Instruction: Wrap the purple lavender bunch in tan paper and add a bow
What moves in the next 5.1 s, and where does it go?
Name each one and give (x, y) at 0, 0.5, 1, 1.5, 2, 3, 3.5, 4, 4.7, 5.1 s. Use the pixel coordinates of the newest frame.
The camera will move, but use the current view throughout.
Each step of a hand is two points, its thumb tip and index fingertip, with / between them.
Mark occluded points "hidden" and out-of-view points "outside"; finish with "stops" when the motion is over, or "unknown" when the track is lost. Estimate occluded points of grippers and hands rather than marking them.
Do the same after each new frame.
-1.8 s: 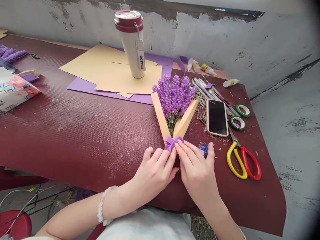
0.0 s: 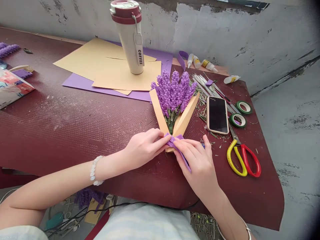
left hand: (167, 144)/(171, 137) (167, 146)/(173, 140) (163, 148)/(174, 144) (170, 147)/(173, 147) (170, 152)/(171, 153) (163, 146)/(170, 143) (163, 149)/(177, 143) stops
right hand: (178, 150)/(173, 144) (177, 151)/(170, 149) (181, 149)/(178, 142) (181, 147)/(176, 139) (181, 150)/(172, 144) (185, 152)/(173, 145) (187, 157)/(181, 150) (188, 157)/(180, 155) (188, 155)/(181, 147) (189, 151)/(183, 143)

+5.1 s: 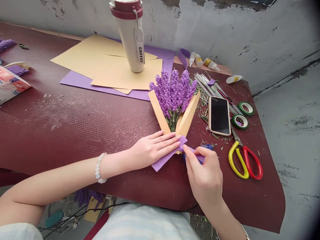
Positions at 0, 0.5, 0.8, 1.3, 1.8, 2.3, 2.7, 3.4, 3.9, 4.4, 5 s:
lavender bouquet in tan paper: (174, 104) (174, 104) (174, 103) (174, 104) (175, 105) (174, 105) (174, 107) (174, 106) (183, 107) (177, 104) (177, 104)
purple ribbon bow: (181, 143) (181, 144) (181, 143) (181, 145) (178, 146) (175, 145) (176, 145) (169, 139) stops
blue hot glue gun: (205, 149) (205, 149) (205, 149) (205, 149) (205, 149) (205, 149) (205, 149) (201, 163) (218, 169) (223, 175) (222, 176)
left hand: (166, 151)/(179, 145) (167, 151)/(179, 144) (167, 151)/(178, 144) (166, 154)/(179, 147) (165, 152)/(180, 147) (162, 153)/(179, 147) (163, 203)/(174, 191) (172, 119)/(167, 120) (173, 116)/(167, 111) (157, 121)/(153, 128) (148, 137)/(142, 146)
right hand: (190, 153)/(185, 145) (184, 159)/(176, 152) (186, 159)/(180, 154) (184, 164)/(176, 156) (184, 144)/(190, 136) (180, 139)/(190, 132) (185, 136)/(192, 130) (192, 167)/(209, 156) (206, 173)/(210, 164) (220, 179)/(210, 168) (207, 173)/(201, 167)

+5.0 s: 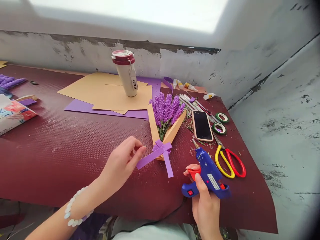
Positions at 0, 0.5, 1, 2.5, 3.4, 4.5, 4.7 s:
blue hot glue gun: (208, 175) (207, 172) (205, 170) (196, 161) stops
red and yellow scissors: (225, 153) (225, 153) (225, 153) (225, 153) (228, 155) (158, 209) (155, 202)

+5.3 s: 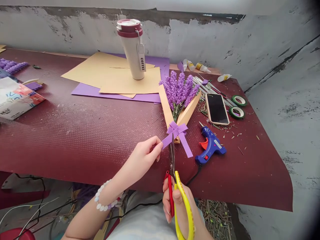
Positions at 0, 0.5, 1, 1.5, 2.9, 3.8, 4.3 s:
red and yellow scissors: (174, 179) (174, 180) (173, 182) (173, 182) hidden (195, 187) (194, 186)
left hand: (163, 143)/(159, 155) (163, 143)/(159, 154) (163, 144)/(159, 155) (163, 143)/(160, 155) (162, 144)/(160, 149) (161, 140)/(161, 140) (162, 140)/(166, 136)
right hand: (175, 188)/(162, 192) (172, 182)/(163, 196) (172, 182)/(163, 198) (170, 181)/(163, 199) unknown

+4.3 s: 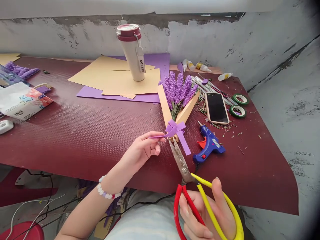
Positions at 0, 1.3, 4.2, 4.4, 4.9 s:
red and yellow scissors: (189, 183) (178, 187) (170, 182) (171, 192) (224, 172)
small purple ribbon piece: hidden hidden (159, 137) (154, 138) (156, 156)
left hand: (159, 138)/(163, 135) (165, 141)/(164, 139) (162, 139)/(162, 134) (159, 138)/(160, 133) (172, 151)/(166, 163)
right hand: (211, 175)/(191, 212) (191, 185)/(178, 225) (182, 186)/(162, 223) (200, 198)/(173, 234) (226, 189)/(211, 183)

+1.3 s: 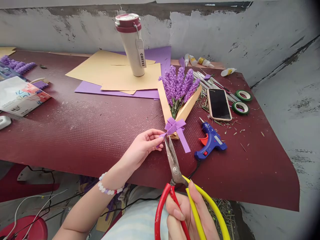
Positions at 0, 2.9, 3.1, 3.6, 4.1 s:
red and yellow scissors: (179, 184) (171, 179) (172, 189) (227, 169) (221, 164)
small purple ribbon piece: hidden (160, 134) (155, 135) (157, 153) (172, 146)
left hand: (166, 138)/(165, 135) (163, 136)/(163, 131) (160, 134)/(161, 129) (174, 148)/(167, 160) (191, 143)/(183, 153)
right hand: (192, 182)/(180, 221) (184, 183)/(163, 219) (202, 195)/(174, 230) (229, 186)/(212, 180) (219, 172)/(232, 185)

